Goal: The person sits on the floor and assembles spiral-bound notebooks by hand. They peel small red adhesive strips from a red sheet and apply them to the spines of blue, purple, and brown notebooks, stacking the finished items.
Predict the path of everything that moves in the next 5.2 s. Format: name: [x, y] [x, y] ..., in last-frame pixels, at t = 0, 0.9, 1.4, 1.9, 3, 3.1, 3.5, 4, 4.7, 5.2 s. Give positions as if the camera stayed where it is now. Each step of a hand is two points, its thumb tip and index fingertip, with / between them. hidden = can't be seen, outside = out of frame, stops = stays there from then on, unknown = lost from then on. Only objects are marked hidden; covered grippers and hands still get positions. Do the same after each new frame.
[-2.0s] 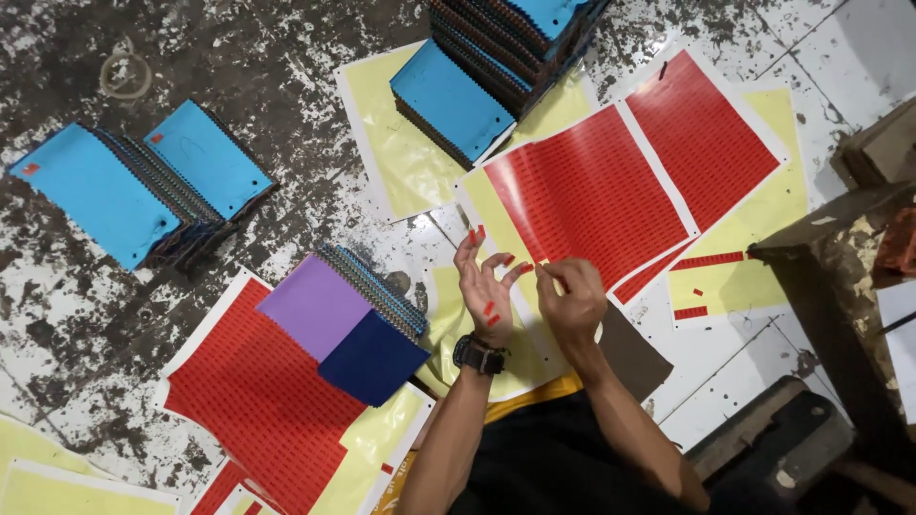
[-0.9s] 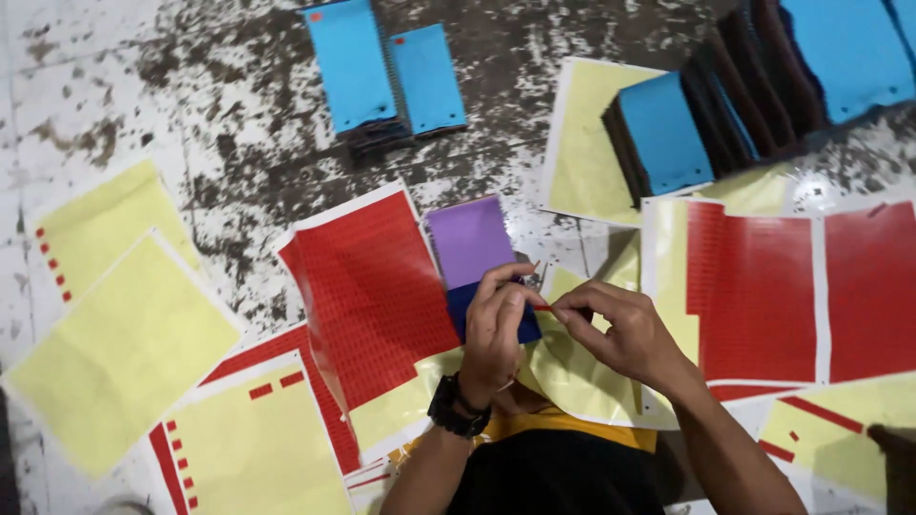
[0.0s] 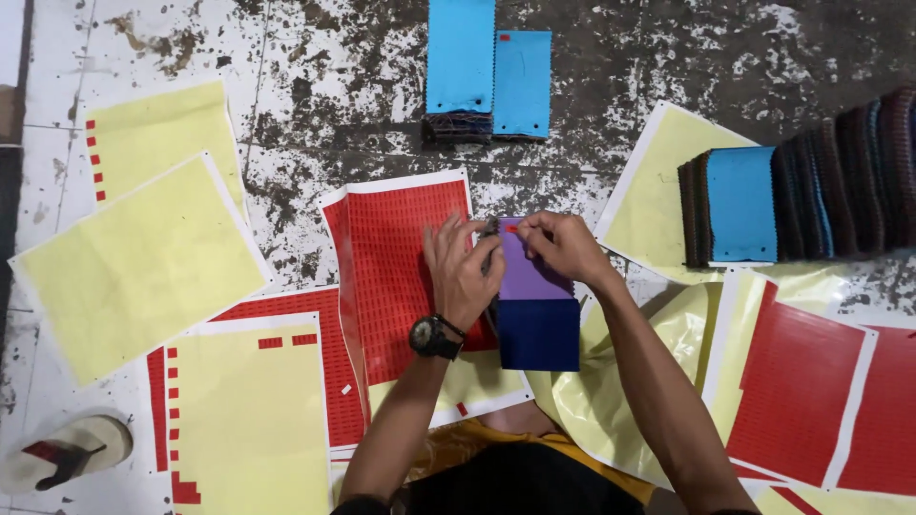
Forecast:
left hand: [498, 248]/[497, 242] [495, 248]/[504, 233] [488, 250]/[497, 215] [496, 254]/[503, 220] [478, 242]/[498, 226] [473, 247]/[494, 220] [478, 250]/[489, 210] [472, 248]/[490, 231] [482, 245]/[502, 225] [485, 242]/[489, 210]
right hand: [524, 231]/[519, 234] [525, 234]/[520, 219] [517, 264]/[516, 250] [519, 238]/[516, 235] [524, 225]/[527, 225] [525, 222]/[531, 227] [510, 250]/[508, 241] [519, 233]/[514, 234] [518, 227]/[524, 224] [517, 255]/[513, 247]

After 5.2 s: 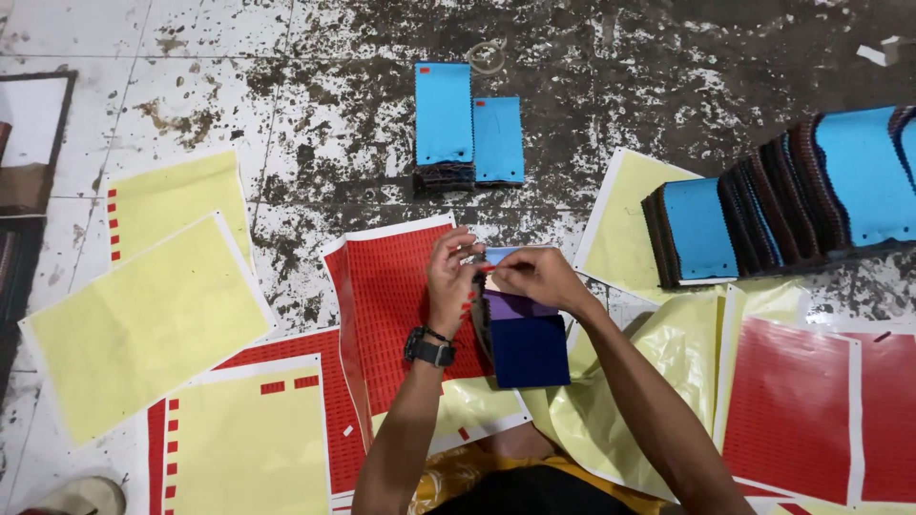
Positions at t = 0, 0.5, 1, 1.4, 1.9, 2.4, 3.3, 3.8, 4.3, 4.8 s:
small red sticker: hidden hidden hidden hidden hidden hidden [493, 284] [495, 259] stops
left hand: [471, 267]/[472, 238] [473, 263]/[473, 240] [467, 268]/[483, 251] [475, 266]/[492, 260] [468, 273]/[483, 252] [463, 274]/[471, 253] [497, 241]/[501, 235] [476, 265]/[474, 244] [491, 259]/[482, 243] [474, 260]/[470, 246]
right hand: [500, 277]/[495, 270] [498, 270]/[495, 267] [503, 264]/[499, 262] [500, 264]/[500, 262] [509, 261]/[506, 256] [505, 257]/[507, 248] [499, 283]/[496, 282] [506, 263]/[498, 264] [507, 261]/[503, 251] [512, 254]/[517, 259]

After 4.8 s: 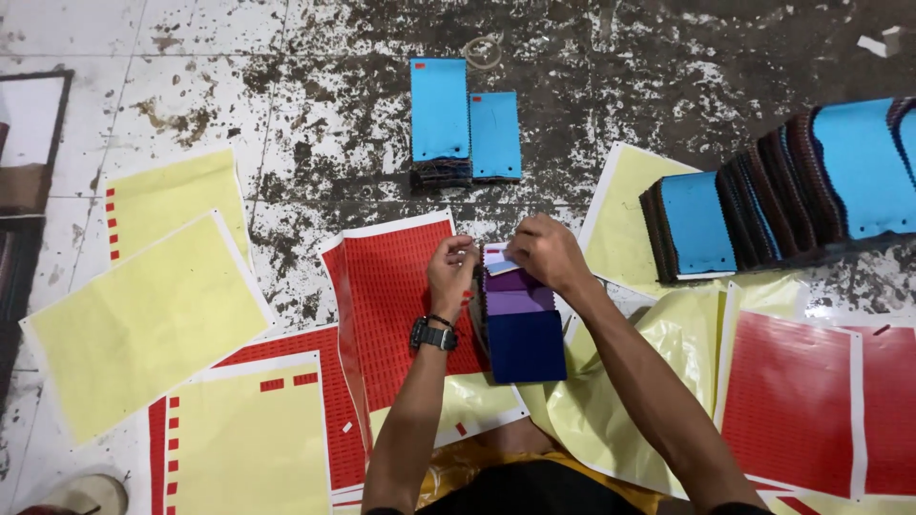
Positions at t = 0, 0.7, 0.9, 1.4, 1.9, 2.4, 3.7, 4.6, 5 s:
small red sticker: hidden [478, 285] [484, 282] [495, 255] hidden hidden hidden hidden hidden
left hand: [473, 254]/[468, 240] [474, 234]/[490, 234] [474, 229]/[495, 233] [481, 249]/[487, 234] [493, 257]/[488, 238] [464, 236]/[477, 228] [493, 258]/[487, 239] [487, 248]/[506, 257] [482, 244]/[503, 239]
right hand: [510, 248]/[515, 254] [496, 282]/[491, 276] [493, 286]/[488, 283] [506, 258]/[500, 259] [510, 258]/[510, 246] [506, 298]/[507, 286] [512, 270]/[513, 259] [518, 314]/[512, 286] [515, 291]/[502, 253]

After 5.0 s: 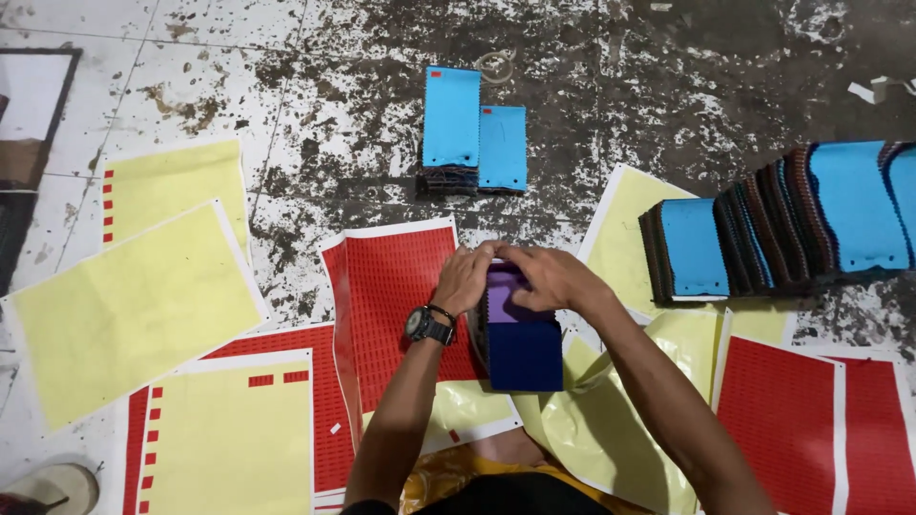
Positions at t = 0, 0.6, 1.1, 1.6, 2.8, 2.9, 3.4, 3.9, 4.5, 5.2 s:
red sticker sheet with yellow backing: [773, 421] [773, 421] [773, 421] [767, 417] [748, 414] [747, 413] [758, 410] [754, 410] [757, 410] [765, 416]
left hand: [487, 251]/[507, 248] [490, 255]/[507, 243] [546, 294]/[552, 282] [689, 397]/[676, 355] [687, 431]/[683, 412] [689, 426]/[683, 420] [687, 431]/[698, 392] [663, 420]/[674, 378] [669, 413]/[675, 366] [672, 407]/[674, 364]
right hand: [515, 300]/[505, 262] [528, 383]/[518, 371] [611, 373]/[621, 351] [646, 418]/[685, 404] [667, 433]/[680, 433] [668, 438]/[680, 429] [674, 430]/[681, 429] [673, 414]/[680, 425] [673, 407]/[686, 417] [677, 406]/[697, 409]

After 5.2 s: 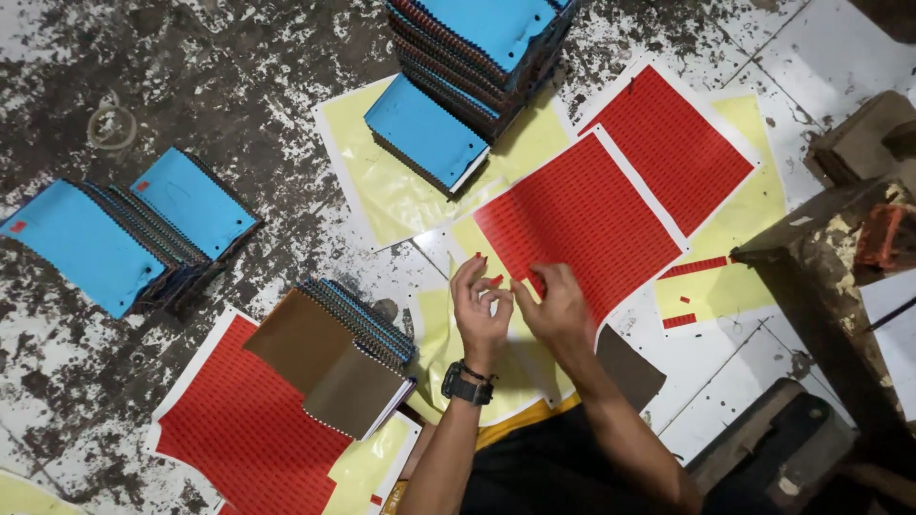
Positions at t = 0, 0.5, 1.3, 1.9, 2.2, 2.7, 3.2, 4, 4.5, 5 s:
small red sticker: hidden hidden hidden hidden hidden hidden hidden [291, 394] [278, 341] [282, 327]
left hand: [509, 294]/[481, 260] [466, 280]/[448, 257] [460, 268]/[445, 244] [438, 290]/[439, 266] [431, 294]/[438, 271] [346, 329]/[341, 293] [250, 407]/[251, 366] [259, 409]/[289, 390] [256, 388]/[234, 374] [265, 369]/[262, 350]
right hand: [516, 284]/[532, 270] [500, 318]/[511, 316] [501, 306]/[513, 271] [513, 280]/[534, 264] [519, 278]/[530, 266] [407, 384]/[412, 358] [339, 439]/[344, 416] [301, 388]/[298, 382] [291, 344]/[291, 336] [293, 329]/[291, 330]

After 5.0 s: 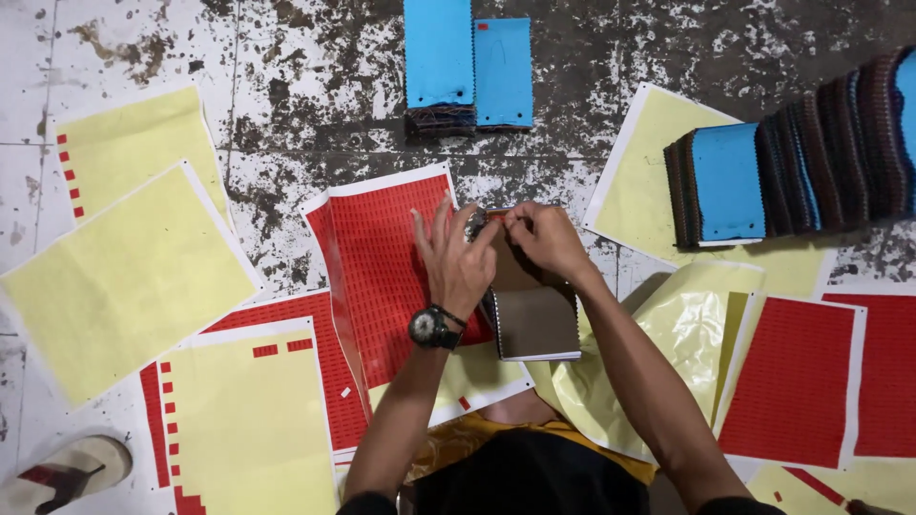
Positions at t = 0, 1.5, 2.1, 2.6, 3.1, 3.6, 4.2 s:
left hand: [481, 239]/[494, 225] [472, 241]/[482, 216] [481, 231]/[495, 225] [459, 240]/[466, 204] [473, 240]/[482, 208] [481, 236]/[487, 207] [477, 236]/[492, 223]
right hand: [511, 229]/[506, 227] [505, 228]/[502, 223] [522, 232]/[524, 222] [513, 215]/[521, 221] [512, 242]/[508, 236] [509, 234]/[506, 231] [503, 229]/[501, 226]

